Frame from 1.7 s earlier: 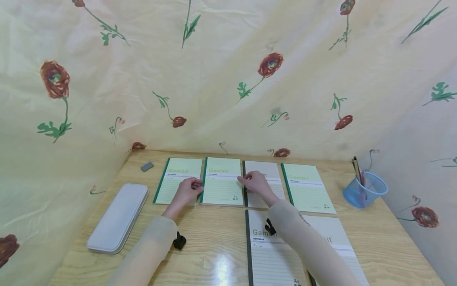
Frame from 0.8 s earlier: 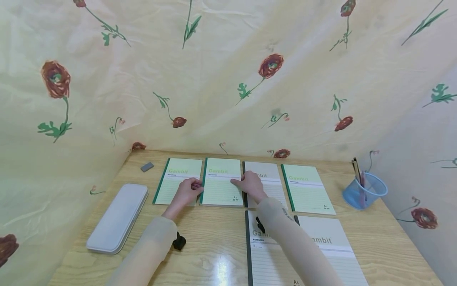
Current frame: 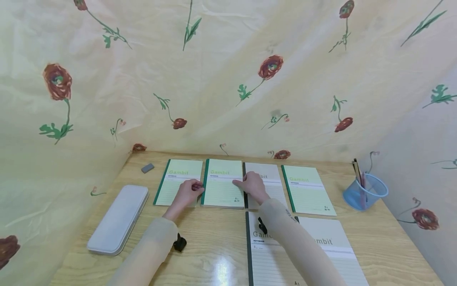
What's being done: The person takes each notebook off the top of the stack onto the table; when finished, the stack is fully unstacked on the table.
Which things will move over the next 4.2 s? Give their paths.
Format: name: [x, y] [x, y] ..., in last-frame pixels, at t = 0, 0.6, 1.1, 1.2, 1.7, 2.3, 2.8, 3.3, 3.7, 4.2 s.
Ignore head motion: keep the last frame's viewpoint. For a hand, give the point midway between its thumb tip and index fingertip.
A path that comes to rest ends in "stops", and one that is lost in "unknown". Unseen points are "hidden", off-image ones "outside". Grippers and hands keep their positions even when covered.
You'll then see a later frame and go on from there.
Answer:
light green Gambit notebook: [223, 183] [230, 185] [235, 196] [234, 201] [224, 231] [220, 247] stops
right hand: [245, 185] [254, 185] [259, 196] [259, 202] [250, 230] [245, 246] [246, 249] [247, 250] [248, 249] [252, 233]

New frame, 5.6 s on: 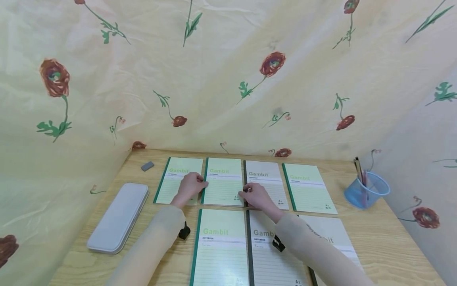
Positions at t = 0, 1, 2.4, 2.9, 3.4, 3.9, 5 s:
light green Gambit notebook: [223, 181] [223, 182] [200, 176] [174, 206] [161, 241] [162, 245] [163, 246]
left hand: [213, 183] [218, 185] [191, 172] [163, 201] [150, 235] [153, 243] [152, 250]

